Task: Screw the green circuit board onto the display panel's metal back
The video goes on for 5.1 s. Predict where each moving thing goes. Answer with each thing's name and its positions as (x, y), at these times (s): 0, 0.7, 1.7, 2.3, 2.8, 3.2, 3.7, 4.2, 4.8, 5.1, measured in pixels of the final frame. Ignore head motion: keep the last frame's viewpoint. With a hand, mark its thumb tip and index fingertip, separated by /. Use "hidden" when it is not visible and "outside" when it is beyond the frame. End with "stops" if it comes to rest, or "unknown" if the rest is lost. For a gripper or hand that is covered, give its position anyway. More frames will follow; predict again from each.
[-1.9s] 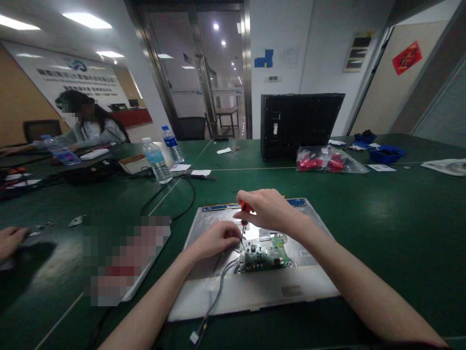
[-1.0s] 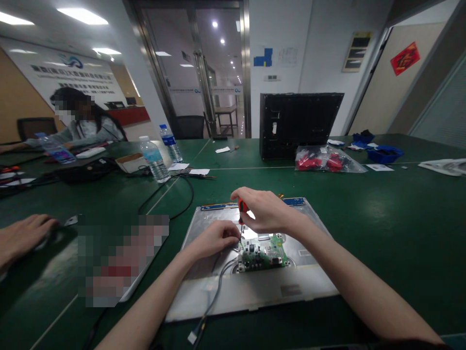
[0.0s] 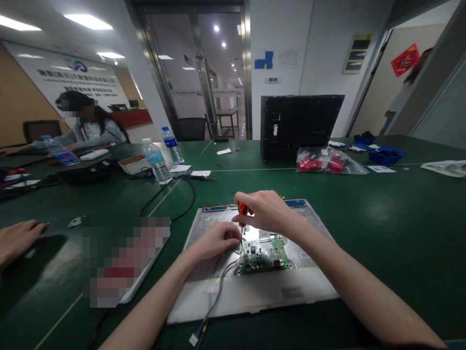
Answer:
right hand: (235, 218)/(240, 210) (234, 219)/(238, 211) (239, 219)/(231, 207) (228, 216)/(243, 208) (231, 215)/(240, 210) (235, 214)/(237, 209) (226, 210)/(238, 206) (227, 209)/(239, 209) (233, 208)/(238, 207) (229, 214)/(237, 206)

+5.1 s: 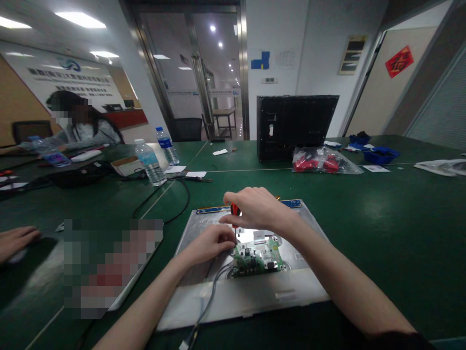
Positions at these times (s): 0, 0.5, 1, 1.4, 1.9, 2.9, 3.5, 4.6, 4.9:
right hand: (222, 217)/(231, 209) (237, 212)/(236, 207) (238, 216)/(229, 207) (223, 217)/(233, 211) (223, 217)/(232, 208) (224, 218)/(232, 207) (223, 217)/(233, 205) (226, 221)/(230, 207) (232, 215)/(229, 208)

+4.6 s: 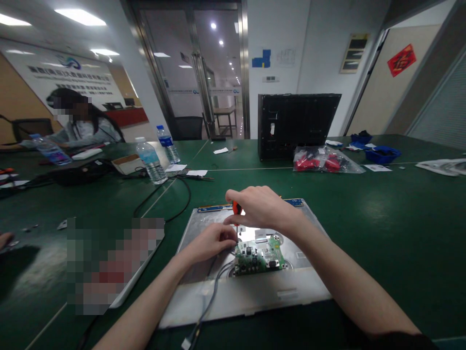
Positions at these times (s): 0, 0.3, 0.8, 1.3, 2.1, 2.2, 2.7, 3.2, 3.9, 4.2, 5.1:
right hand: (228, 220)/(232, 206) (234, 213)/(231, 206) (233, 210)/(230, 201) (237, 211)/(234, 203) (229, 211)/(234, 206) (235, 211)/(233, 205) (236, 212)/(232, 203) (234, 213)/(232, 203) (232, 211)/(232, 203) (228, 214)/(233, 204) (226, 216)/(232, 207)

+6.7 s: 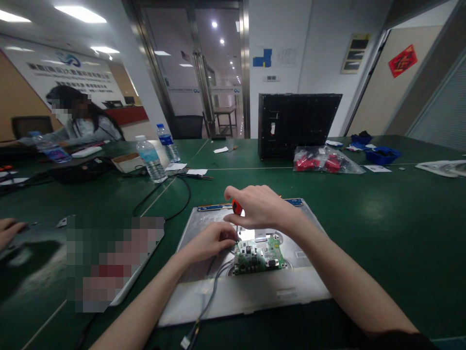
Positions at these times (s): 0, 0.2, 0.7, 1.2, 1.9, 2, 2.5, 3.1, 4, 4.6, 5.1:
right hand: (228, 217)/(230, 202) (230, 210)/(230, 201) (234, 212)/(229, 203) (231, 216)/(228, 204) (234, 212)/(223, 202) (234, 211)/(225, 201) (234, 209)/(225, 200) (233, 210)/(225, 200) (226, 213)/(226, 203) (226, 211)/(227, 203) (234, 211)/(226, 204)

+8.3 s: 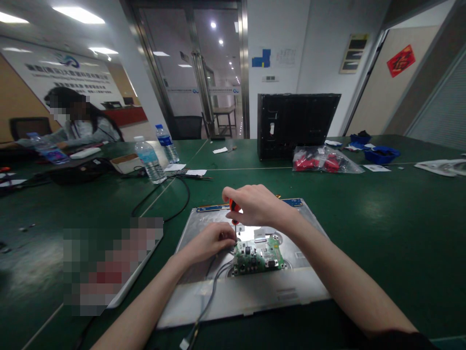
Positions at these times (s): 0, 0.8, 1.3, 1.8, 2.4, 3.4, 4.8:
orange and black screwdriver: (235, 215) (236, 214) (235, 215) (235, 216) (235, 215) (237, 214) (243, 207)
left hand: (234, 244)/(234, 247) (235, 243)/(234, 247) (235, 243)/(234, 248) (233, 243)/(234, 247) (234, 244)/(234, 248) (233, 244)/(234, 246) (229, 237)/(233, 236)
right hand: (229, 214)/(226, 203) (230, 212)/(228, 201) (230, 214)/(227, 205) (232, 214)/(226, 204) (230, 213)/(226, 203) (231, 212)/(228, 201) (237, 206)/(233, 193)

